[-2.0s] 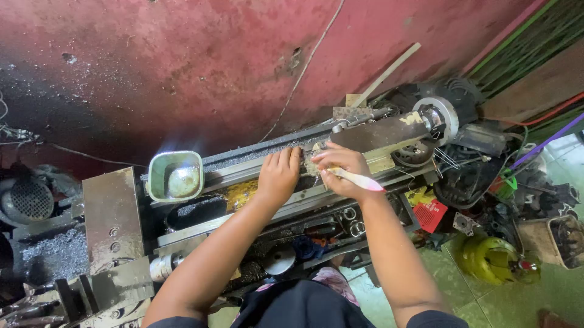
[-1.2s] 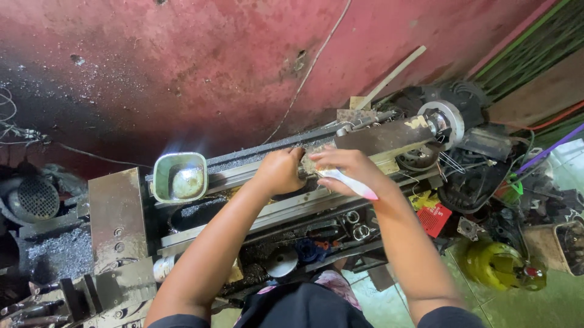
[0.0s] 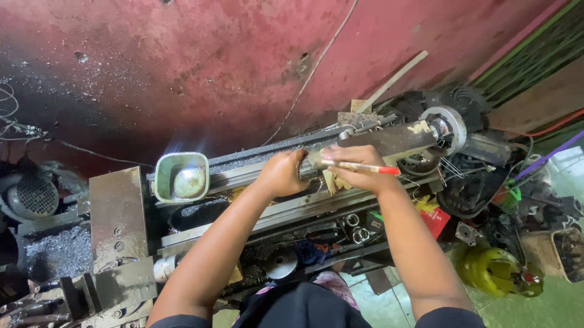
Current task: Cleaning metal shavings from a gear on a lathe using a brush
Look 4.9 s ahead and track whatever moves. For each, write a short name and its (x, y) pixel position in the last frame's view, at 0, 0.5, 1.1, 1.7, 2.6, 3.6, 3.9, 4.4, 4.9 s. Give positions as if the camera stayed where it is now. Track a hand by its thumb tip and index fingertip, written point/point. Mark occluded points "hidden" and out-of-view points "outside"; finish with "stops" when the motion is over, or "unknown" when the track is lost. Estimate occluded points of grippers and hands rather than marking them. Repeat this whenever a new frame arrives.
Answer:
wooden brush with red tip: (354, 167) (346, 175) (353, 162) (352, 170) (349, 166) (344, 168) (339, 154) (342, 158) (345, 145)
left hand: (308, 186)/(304, 159) (307, 185)/(304, 163) (307, 183)/(304, 161) (307, 185)/(307, 159) (311, 184)/(298, 159) (310, 184)/(299, 163) (313, 184)/(300, 164) (312, 184)/(301, 167) (310, 188)/(299, 174)
right hand: (331, 168)/(324, 160) (323, 174)/(314, 168) (329, 163)/(323, 157) (328, 180)/(322, 175) (327, 165)/(321, 160) (322, 177)/(317, 169) (314, 162)/(311, 155) (318, 166)/(314, 164) (324, 155)/(323, 150)

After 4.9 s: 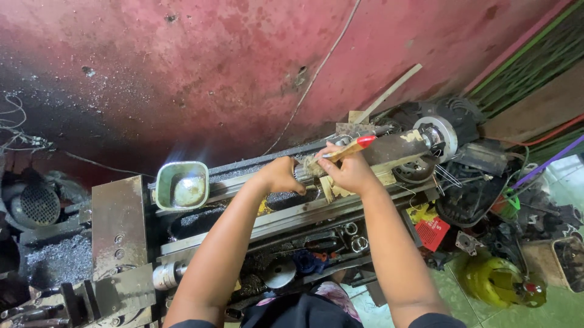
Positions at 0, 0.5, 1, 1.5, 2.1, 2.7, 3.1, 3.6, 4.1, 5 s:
left hand: (307, 195)/(296, 181) (307, 192)/(301, 184) (299, 185)/(298, 163) (306, 192)/(299, 169) (308, 194)/(298, 178) (307, 190)/(303, 162) (307, 190)/(303, 163) (306, 193)/(304, 163) (301, 153)/(304, 159) (315, 169)/(311, 179)
right hand: (320, 162)/(319, 157) (321, 159)/(319, 153) (318, 169)/(317, 163) (314, 171)/(314, 165) (322, 159)/(322, 153) (317, 173)/(316, 168) (316, 172)/(317, 167) (320, 172)/(323, 167) stops

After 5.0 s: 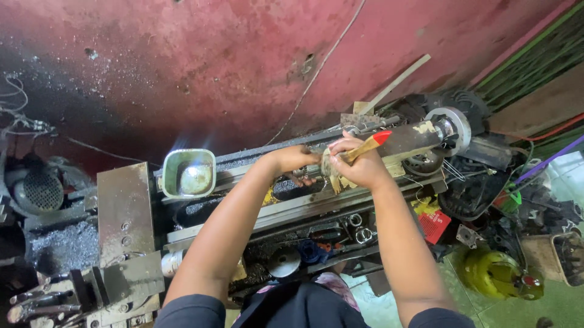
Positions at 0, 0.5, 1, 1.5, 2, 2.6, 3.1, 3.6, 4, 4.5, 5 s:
wooden brush with red tip: (358, 150) (356, 151) (353, 151) (362, 148) (354, 156) (354, 153) (345, 166) (339, 171) (341, 172) (334, 175) (333, 159)
cylindrical metal gear: (313, 168) (315, 161) (315, 161) (315, 158) (308, 165) (304, 166) (304, 167) (297, 165) stops
left hand: (325, 160)/(320, 170) (323, 181)/(310, 168) (323, 178)/(312, 165) (327, 179)/(312, 164) (320, 175)/(309, 155) (320, 177)/(307, 153) (316, 180)/(305, 156) (311, 177)/(305, 155) (312, 179)/(306, 155) (311, 183)/(309, 155) (312, 184)/(307, 161)
right hand: (331, 159)/(333, 156) (327, 157)/(328, 154) (332, 155)/(332, 151) (336, 150)/(335, 147) (325, 158)/(328, 155) (322, 159)/(324, 153) (323, 165)/(315, 159) (323, 170)/(312, 163) (326, 171)/(313, 162) (323, 179)/(306, 172) (319, 162)/(308, 163)

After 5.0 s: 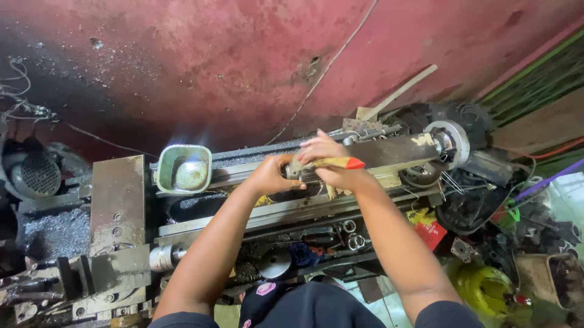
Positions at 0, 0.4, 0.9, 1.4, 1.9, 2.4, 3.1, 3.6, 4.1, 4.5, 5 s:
wooden brush with red tip: (328, 163) (339, 164) (338, 159) (347, 167) (359, 162) (347, 167) (345, 164) (324, 176) (326, 166) (345, 154) (337, 170)
cylindrical metal gear: (293, 170) (298, 169) (297, 169) (303, 172) (311, 172) (296, 170) (297, 170) (292, 169) (294, 171) stops
left hand: (306, 187)/(303, 163) (304, 186)/(303, 157) (307, 184)/(302, 162) (307, 182)/(311, 157) (313, 183)/(317, 171) (309, 181)/(306, 156) stops
right hand: (314, 165)/(302, 165) (326, 167)/(314, 166) (328, 163)/(316, 159) (332, 169)/(318, 169) (336, 166)/(327, 165) (333, 174)/(321, 172) (332, 172)/(320, 171) (311, 171)/(302, 167) (314, 176)/(303, 171) (324, 164)/(319, 159) (323, 170)/(313, 165)

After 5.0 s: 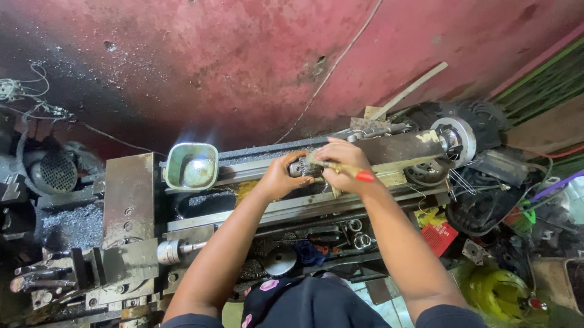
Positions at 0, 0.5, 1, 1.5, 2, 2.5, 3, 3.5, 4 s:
wooden brush with red tip: (339, 168) (346, 163) (348, 164) (345, 169) (327, 174) (332, 167) (342, 161) (338, 160) (341, 166)
right hand: (325, 167)/(316, 163) (331, 167)/(323, 165) (329, 165)/(322, 163) (331, 171)/(323, 169) (313, 178)/(300, 176) (320, 175)/(308, 174) (327, 163)/(317, 162) (328, 164)/(318, 162) (326, 173)/(321, 172)

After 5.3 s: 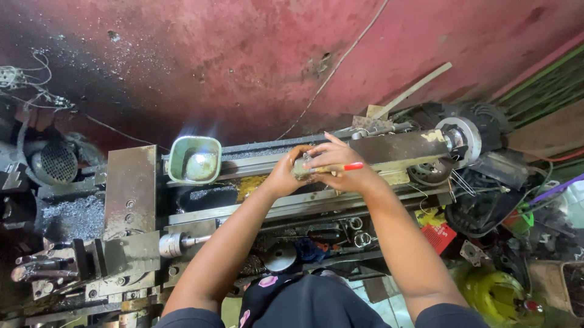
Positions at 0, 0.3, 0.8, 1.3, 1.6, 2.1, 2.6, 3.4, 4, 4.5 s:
wooden brush with red tip: (329, 169) (330, 166) (339, 152) (347, 141) (341, 144) (343, 146) (340, 146) (336, 147) (339, 149) (342, 149)
right hand: (311, 176)/(307, 169) (312, 171)/(307, 163) (325, 162)/(327, 160) (328, 149)/(330, 150) (327, 156)/(330, 157) (323, 151)/(330, 155) (322, 154)/(326, 154) (324, 161)/(333, 162) (328, 163)/(332, 162) (321, 156)/(325, 152)

